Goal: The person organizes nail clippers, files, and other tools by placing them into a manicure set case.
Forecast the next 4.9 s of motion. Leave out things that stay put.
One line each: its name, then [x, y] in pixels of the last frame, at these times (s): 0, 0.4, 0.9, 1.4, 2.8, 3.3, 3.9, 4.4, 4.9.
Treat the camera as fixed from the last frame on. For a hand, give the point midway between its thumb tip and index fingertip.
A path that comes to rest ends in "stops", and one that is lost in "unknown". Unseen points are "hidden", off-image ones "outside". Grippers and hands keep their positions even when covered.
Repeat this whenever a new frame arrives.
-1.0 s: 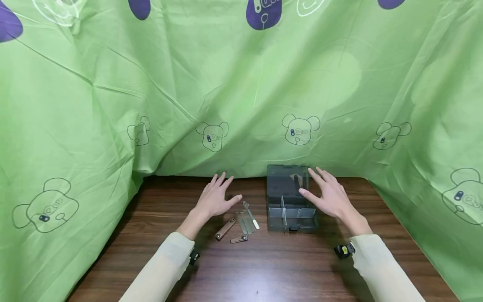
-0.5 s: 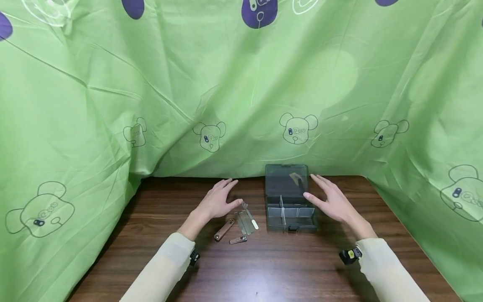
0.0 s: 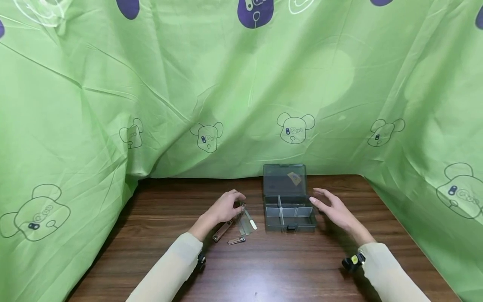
small thin metal manicure tool: [243, 206] [242, 206] [244, 207] [248, 204] [273, 206] [273, 206] [273, 206] hidden hidden
thin metal pick: [238, 213] [238, 213] [238, 213] [238, 213] [238, 213] [238, 213] [242, 208] [264, 200] [273, 202]
left hand: [243, 205] [244, 207] [243, 208] [248, 203] [253, 197] [241, 207] [241, 204] [262, 198] [270, 200]
right hand: [313, 195] [310, 204] stops

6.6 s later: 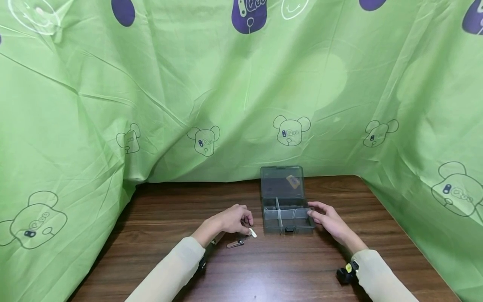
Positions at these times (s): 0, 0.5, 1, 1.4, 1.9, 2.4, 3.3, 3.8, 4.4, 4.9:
white-tipped nail file: [251, 230] [252, 228] [249, 212] [266, 206] [295, 213] [301, 218] [297, 226] stops
left hand: [249, 232] [249, 229] [246, 214] [263, 208] [292, 214] [299, 220] [270, 208] [248, 217] [238, 231] [237, 232]

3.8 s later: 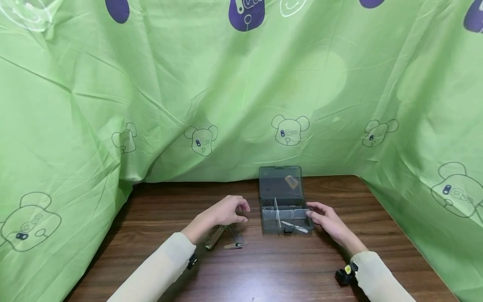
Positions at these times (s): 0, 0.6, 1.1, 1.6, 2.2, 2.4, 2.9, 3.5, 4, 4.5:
slim metal cuticle tool: [239, 234] [240, 234] [240, 233] [247, 224] [268, 216] [279, 214] [295, 213] [298, 214] [294, 222] [294, 222]
left hand: [246, 218] [236, 232] [235, 232] [239, 225] [260, 218] [270, 216] [286, 215] [289, 215] [277, 209] [253, 214]

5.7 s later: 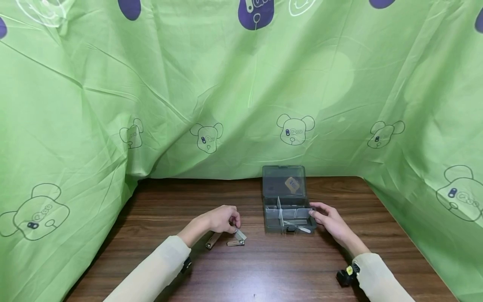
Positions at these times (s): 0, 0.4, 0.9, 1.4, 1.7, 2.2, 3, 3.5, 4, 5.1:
slim metal tweezers: [240, 233] [240, 233] [254, 215] [275, 207] [289, 208] [303, 214] [304, 221] hidden hidden hidden
left hand: [235, 232] [234, 231] [249, 216] [270, 209] [284, 211] [298, 216] [300, 218] [277, 210] [252, 215] [231, 231]

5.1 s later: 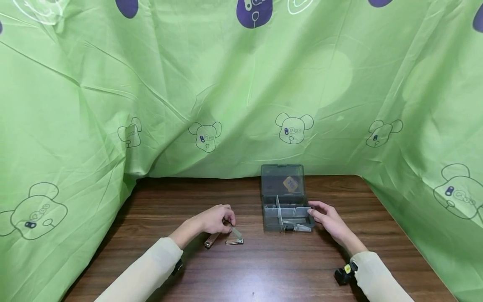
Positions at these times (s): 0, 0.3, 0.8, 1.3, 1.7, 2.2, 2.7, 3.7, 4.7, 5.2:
flat metal nail file: [235, 231] [236, 227] [238, 225] [247, 220] [264, 211] [285, 209] [302, 210] [303, 222] hidden hidden
left hand: [230, 230] [231, 228] [232, 227] [242, 219] [258, 211] [280, 210] [298, 212] [300, 220] [249, 211] [228, 209]

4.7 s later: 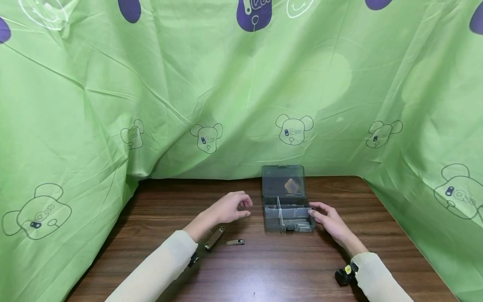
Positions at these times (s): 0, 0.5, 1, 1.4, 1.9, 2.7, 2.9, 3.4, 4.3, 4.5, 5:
large rose-gold nail clipper: [214, 238] [214, 238] [214, 238] [214, 238] [219, 232] [222, 228] [228, 222] [249, 211] [279, 198] [285, 197] [295, 200]
left hand: [249, 211] [229, 210] [219, 222] [217, 233] [220, 234] [217, 231] [223, 226] [244, 216] [276, 202] [282, 200] [292, 202]

